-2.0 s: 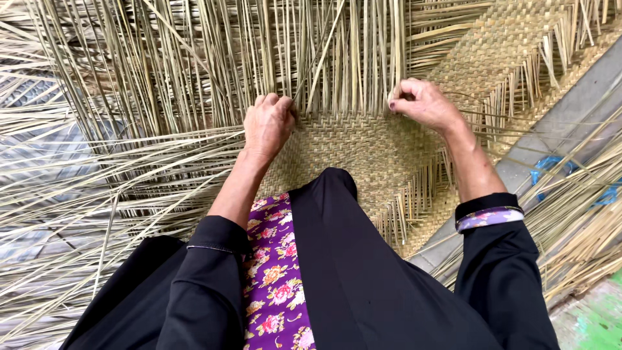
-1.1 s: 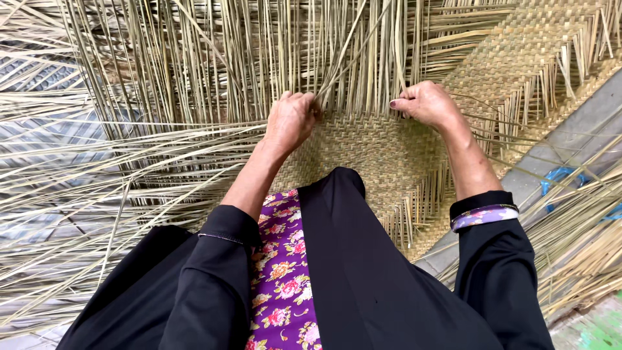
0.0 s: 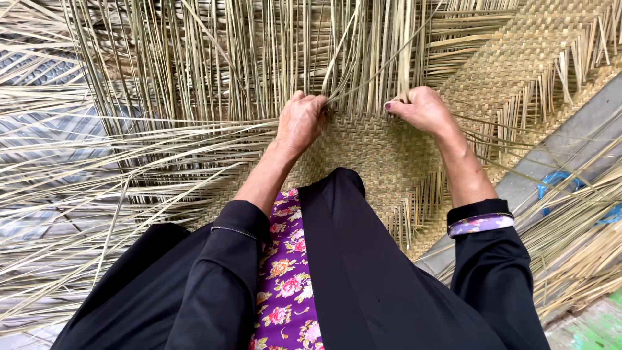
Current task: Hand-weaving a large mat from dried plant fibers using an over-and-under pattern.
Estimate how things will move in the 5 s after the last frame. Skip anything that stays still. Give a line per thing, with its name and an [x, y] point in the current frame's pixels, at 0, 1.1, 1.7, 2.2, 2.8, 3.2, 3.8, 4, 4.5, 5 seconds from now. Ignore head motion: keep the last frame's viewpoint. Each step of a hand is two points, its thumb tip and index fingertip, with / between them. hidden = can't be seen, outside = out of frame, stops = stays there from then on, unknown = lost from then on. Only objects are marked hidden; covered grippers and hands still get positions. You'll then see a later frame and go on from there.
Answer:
bunch of dried warp reeds: [340, 53] [332, 49] [340, 52] [348, 52] [344, 50] [337, 52] [359, 52] [353, 42] [367, 46] [331, 53]
bunch of dried warp reeds: [405, 51] [390, 48] [404, 53] [378, 50] [387, 50] [375, 51] [384, 48] [400, 41] [400, 36] [394, 56]
left hand: [324, 115]/[324, 112] [325, 96]/[328, 96] [334, 102]/[332, 98] [337, 106]/[335, 109] [338, 104]/[337, 97] [343, 101]/[337, 95] [357, 102]/[351, 107] [358, 69]/[362, 72] [359, 89]/[358, 96] [268, 94]/[259, 87]
right hand: [390, 104]/[393, 104] [381, 103]/[383, 105] [385, 111]/[388, 111] [368, 101]/[373, 104] [374, 110]/[373, 106] [362, 102]/[368, 100] [368, 99]/[366, 92] [386, 66]/[381, 67] [391, 39]/[393, 34] [357, 127]/[367, 103]

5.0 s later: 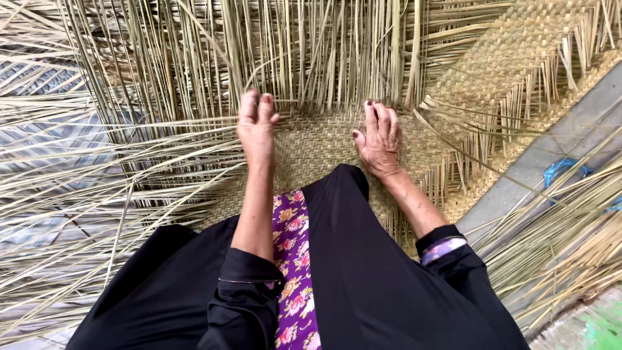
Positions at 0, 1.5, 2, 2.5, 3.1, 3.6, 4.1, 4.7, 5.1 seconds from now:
bunch of dried warp reeds: [326, 53] [305, 51] [300, 54] [294, 53] [321, 49] [312, 50] [332, 50] stops
bunch of dried warp reeds: [389, 53] [415, 49] [420, 49] [404, 45] [391, 44] [404, 45] [381, 46] [382, 45] [397, 40]
left hand: [265, 96]/[256, 90] [288, 119]/[298, 112] [303, 112]/[294, 112] [297, 111]/[298, 108] [309, 110]/[308, 105] [312, 105]/[312, 110] [317, 111]/[317, 109] [317, 105]/[317, 111] [328, 105]/[323, 110]
right hand: [355, 126]/[364, 102] [404, 104]/[405, 100] [417, 109]/[415, 108] [395, 96]/[399, 100] [393, 99]/[393, 102] [392, 99]/[395, 98] [386, 100]/[386, 106] [377, 100]/[382, 94] [384, 101]/[382, 98]

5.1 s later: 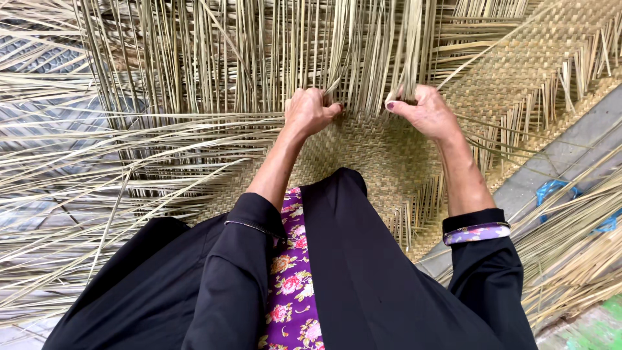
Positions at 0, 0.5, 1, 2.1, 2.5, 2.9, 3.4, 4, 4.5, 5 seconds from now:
bunch of dried warp reeds: [340, 51] [335, 47] [342, 48] [346, 45] [346, 53] [361, 48] [371, 38] [341, 60] stops
bunch of dried warp reeds: [411, 47] [389, 47] [396, 47] [383, 48] [367, 51] [377, 45] [402, 34] [405, 62] stops
left hand: [336, 106]/[330, 111] [335, 102]/[330, 96] [340, 102]/[340, 103] [349, 105]/[343, 98] [345, 103]/[345, 104] [359, 94]/[353, 96] [372, 64]/[378, 67] [323, 98]/[318, 92] [203, 89]/[206, 88] [100, 87]/[76, 105]
right hand: [392, 106]/[390, 103] [377, 98]/[383, 103] [381, 106]/[381, 103] [370, 109]/[370, 101] [362, 95]/[358, 105] [370, 86]/[363, 82] [395, 33]/[390, 45] [434, 45]/[443, 37] [375, 134]/[377, 115] [432, 125]/[424, 128]

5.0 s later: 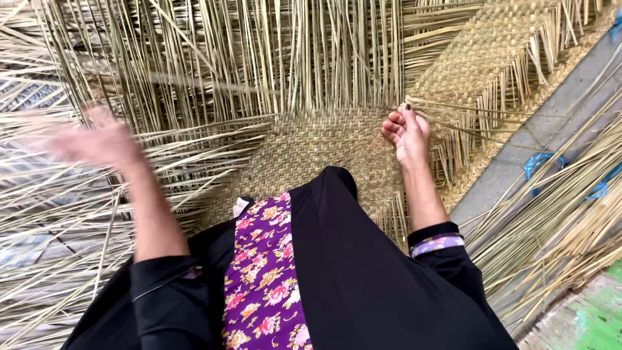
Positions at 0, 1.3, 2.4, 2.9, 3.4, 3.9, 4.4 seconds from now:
bunch of dried warp reeds: [311, 53] [281, 51] [287, 46] [288, 44] [292, 41] [316, 41] [308, 39]
bunch of dried warp reeds: [374, 53] [374, 53] [374, 53] [384, 42] [391, 43] [391, 42] [390, 37]
left hand: [75, 109]/[54, 129] [295, 105]/[284, 101] [288, 103]/[286, 102] [280, 105]/[285, 105] [298, 103]/[290, 103] [296, 102]/[297, 98] [304, 99]/[302, 102]
right hand: [407, 106]/[401, 111] [414, 106]/[408, 114] [371, 142]/[373, 140] [398, 91]/[396, 96] [395, 90]/[396, 92] [391, 88]/[392, 96] [385, 90]/[392, 96]

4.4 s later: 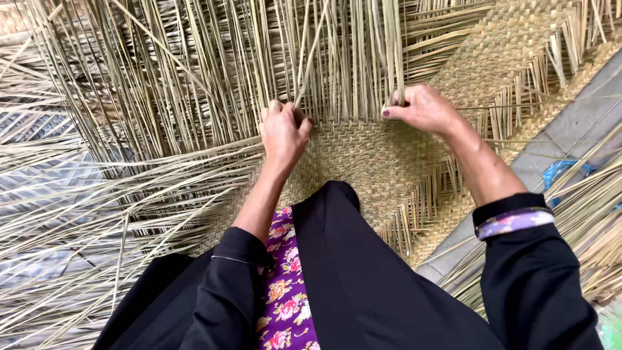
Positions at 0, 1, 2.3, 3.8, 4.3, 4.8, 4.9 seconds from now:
bunch of dried warp reeds: [309, 58] [321, 58] [331, 60] [328, 58] [331, 62] [336, 57] [339, 58]
bunch of dried warp reeds: [394, 53] [380, 54] [364, 55] [365, 54] [352, 62] [359, 57] [361, 56]
left hand: [305, 122]/[303, 125] [303, 123]/[301, 125] [311, 124]/[314, 125] [323, 119]/[323, 122] [327, 121]/[327, 122] [338, 122]/[331, 120] [337, 116]/[333, 108]
right hand: [389, 110]/[397, 115] [378, 107]/[378, 108] [370, 102]/[373, 109] [358, 111]/[363, 111] [355, 115]/[351, 114] [350, 112]/[355, 116] [349, 110]/[357, 111]

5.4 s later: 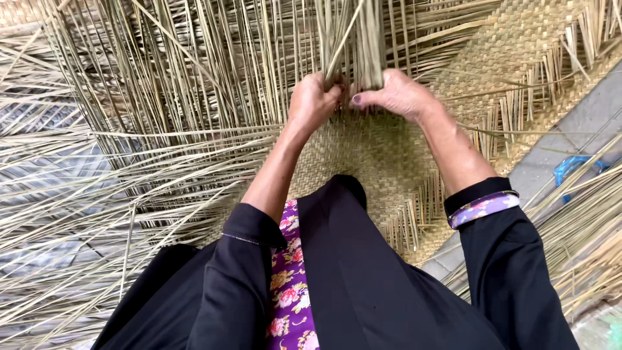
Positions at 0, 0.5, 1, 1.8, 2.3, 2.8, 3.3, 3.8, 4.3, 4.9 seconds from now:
bunch of dried warp reeds: [333, 41] [345, 40] [336, 43] [315, 62] [315, 62] [312, 57] [325, 47] [322, 50] [320, 54] [301, 60]
bunch of dried warp reeds: [369, 41] [381, 34] [385, 37] [376, 55] stops
long pale weft reed: hidden hidden hidden hidden [175, 127] [190, 115] [195, 75] [195, 80] [201, 70] [205, 65]
left hand: [340, 88]/[338, 88] [352, 75]/[353, 82] [340, 97]/[342, 103] [178, 116]/[150, 120] [85, 146]/[57, 162] [280, 104]/[285, 99] [296, 75]/[306, 73] [293, 78]/[300, 70] [328, 111]/[325, 101] [317, 98]/[313, 94]
right hand: [357, 98]/[359, 90] [368, 63]/[367, 59] [382, 28]/[382, 22] [348, 144]/[362, 111] [349, 137]/[349, 113] [342, 105]/[333, 101] [337, 93]/[336, 87] [337, 95]/[336, 95] [341, 87]/[338, 88] [339, 102]/[338, 104]

